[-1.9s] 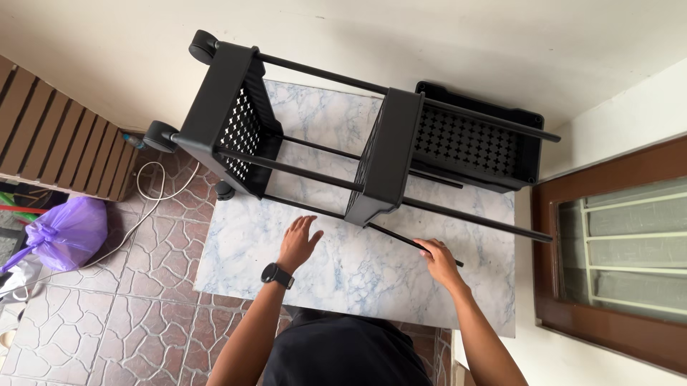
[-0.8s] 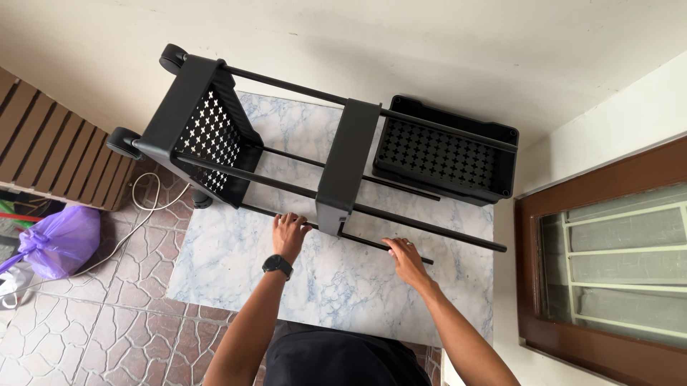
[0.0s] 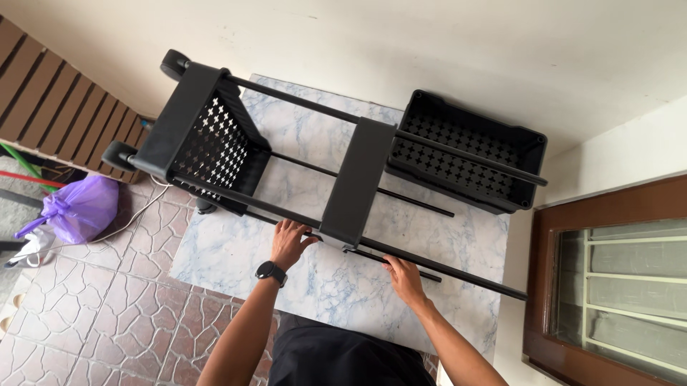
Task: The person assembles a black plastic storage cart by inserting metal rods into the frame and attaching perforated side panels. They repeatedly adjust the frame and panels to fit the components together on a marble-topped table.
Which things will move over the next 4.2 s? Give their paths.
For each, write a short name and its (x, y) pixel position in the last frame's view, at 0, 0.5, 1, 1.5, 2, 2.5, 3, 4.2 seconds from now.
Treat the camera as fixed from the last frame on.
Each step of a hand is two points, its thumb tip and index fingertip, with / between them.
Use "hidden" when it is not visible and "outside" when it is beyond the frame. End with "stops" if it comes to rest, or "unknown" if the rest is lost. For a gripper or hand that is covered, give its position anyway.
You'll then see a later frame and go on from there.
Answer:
black wheeled storage cart frame: (354, 180) (366, 181) (375, 182) stops
left hand: (318, 239)/(310, 231) (313, 236)/(310, 228) (313, 237)/(312, 231) (312, 239)/(309, 233) (312, 237)/(312, 229) (315, 238)/(314, 232) (324, 240)/(325, 234) (322, 238)/(324, 228)
right hand: (388, 267)/(385, 259) (378, 267)/(382, 257) (379, 261)/(380, 255) (362, 258)/(363, 250) (358, 256)/(361, 246) (360, 251)/(358, 247) (359, 251)/(354, 247) (358, 256)/(359, 245)

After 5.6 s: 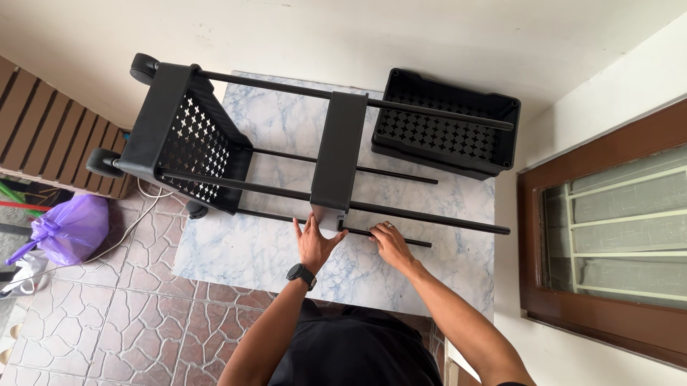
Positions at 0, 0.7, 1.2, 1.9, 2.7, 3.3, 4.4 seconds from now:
black wheeled storage cart frame: (337, 159) (334, 157) (342, 150) (343, 155) (342, 140) (340, 140) (328, 133)
black metal rod: (389, 237) (386, 238) (383, 235) (364, 251) (348, 244) (344, 242) (348, 239)
left hand: (348, 234)/(309, 212) (342, 234)/(310, 217) (343, 229)/(308, 202) (317, 229)/(303, 199) (304, 211)/(296, 184) (308, 209)/(293, 190) (311, 204)/(292, 184)
right hand: (373, 237)/(371, 233) (381, 242)/(377, 235) (377, 240)/(376, 231) (361, 251)/(358, 242) (344, 245)/(345, 238) (355, 255)/(357, 250) (360, 255)/(364, 251)

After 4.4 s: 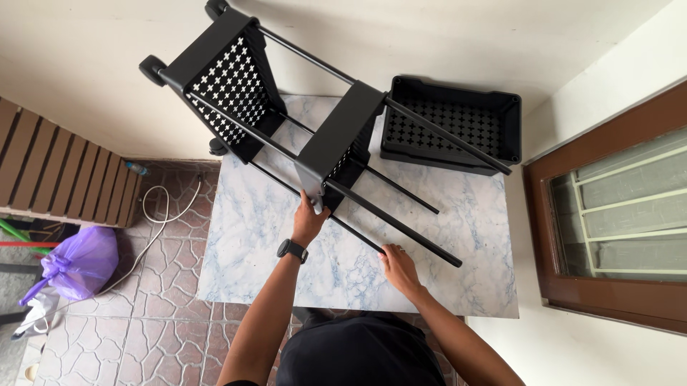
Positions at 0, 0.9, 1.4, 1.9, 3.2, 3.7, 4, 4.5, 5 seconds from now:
black wheeled storage cart frame: (338, 139) (334, 141) (336, 141) (342, 139) (348, 153) stops
black metal rod: (366, 240) (363, 251) (362, 249) (360, 255) (358, 259) (358, 259) (355, 258) (353, 263) (353, 266)
left hand: (328, 209)/(308, 192) (323, 211)/(304, 194) (322, 212)/(306, 200) (321, 213)/(307, 202) (323, 220)/(309, 204) (325, 222)/(306, 202) (323, 221)/(307, 203) stops
right hand: (380, 255)/(383, 251) (370, 247)/(364, 262) (366, 257)/(372, 258) (364, 254)/(368, 264) (360, 269)/(365, 259) (365, 272)/(370, 262) (363, 271)/(371, 271) (360, 275)/(366, 273) (359, 279)/(366, 278)

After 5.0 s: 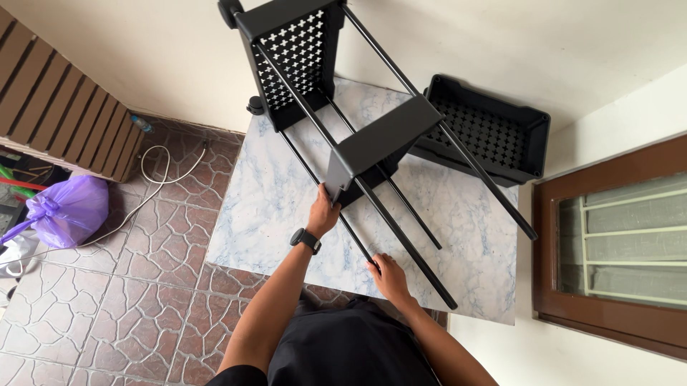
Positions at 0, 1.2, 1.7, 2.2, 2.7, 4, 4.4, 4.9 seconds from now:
black wheeled storage cart frame: (381, 142) (385, 150) (428, 164) (437, 151) (435, 151) (450, 187) (453, 197) (454, 199)
black metal rod: (364, 250) (352, 244) (415, 239) (450, 216) stops
left hand: (337, 204)/(326, 185) (339, 207)/(328, 186) (383, 227)/(370, 209) (311, 195)/(291, 190) (298, 182)/(273, 177) (288, 160)/(290, 148) (300, 166)/(303, 158) (302, 174)/(307, 168)
right hand: (367, 264)/(373, 264) (364, 266)/(371, 268) (429, 252)/(434, 247) (439, 230)/(455, 218) (395, 236)/(398, 226) (344, 168)/(339, 154) (343, 156)/(340, 153) (344, 158)/(337, 154)

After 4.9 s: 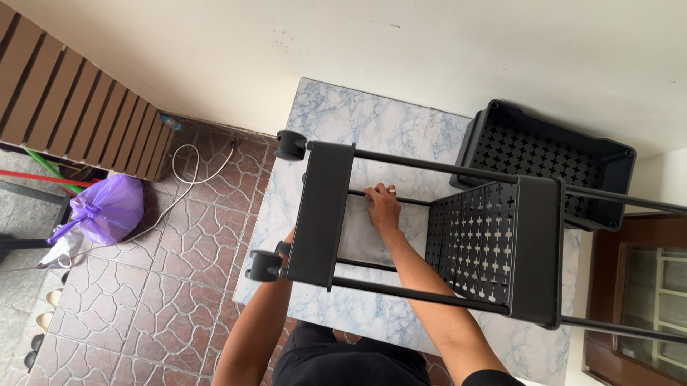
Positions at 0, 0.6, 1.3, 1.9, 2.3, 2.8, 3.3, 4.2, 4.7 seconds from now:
black wheeled storage cart frame: (496, 247) (496, 231) (493, 211) (489, 211) (490, 205) (465, 213) (442, 190) (427, 183) (424, 187)
black metal rod: (505, 315) (505, 315) (505, 315) (505, 315) (505, 315) (505, 315) (505, 315) (407, 312) (399, 311)
left hand: (325, 216)/(330, 207) (302, 237)/(302, 224) (301, 245)/(312, 244) (319, 273)/(299, 252) (330, 262)/(302, 247) (306, 230)/(281, 211) (350, 265)/(341, 239) (382, 276)/(364, 242) (381, 281)/(369, 249)
right hand: (372, 198)/(364, 194) (374, 246)/(367, 238) (366, 265)/(365, 262) (426, 311)/(423, 301) (442, 285)/(450, 286) (407, 288)/(414, 292) (374, 261)/(381, 273) (406, 304)/(407, 291) (400, 309)/(401, 295)

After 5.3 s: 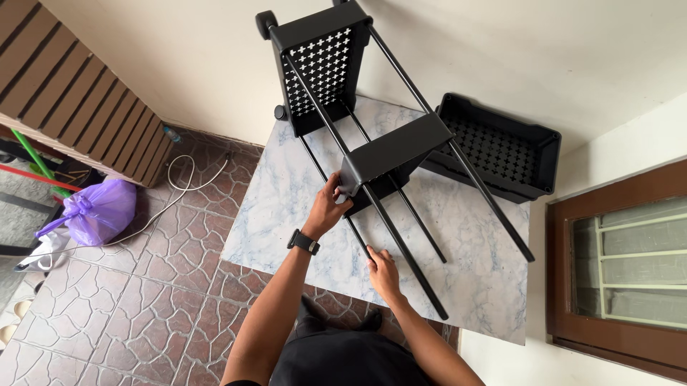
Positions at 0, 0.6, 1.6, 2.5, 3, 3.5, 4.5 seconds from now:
black wheeled storage cart frame: (395, 153) (389, 149) (385, 149) (413, 161) (429, 162) stops
black metal rod: (365, 249) (363, 248) (362, 249) (416, 258) (444, 246) stops
left hand: (349, 202)/(344, 170) (348, 197)/(338, 165) (347, 202)/(334, 180) (388, 229)/(365, 208) (416, 230)/(391, 212) (307, 203)/(281, 195) (290, 178)/(272, 169)
right hand: (369, 261)/(368, 247) (369, 267)/(372, 254) (368, 266)/(371, 258) (425, 267)/(423, 257) (431, 254)/(432, 239) (403, 234)/(410, 222) (393, 220)/(393, 230)

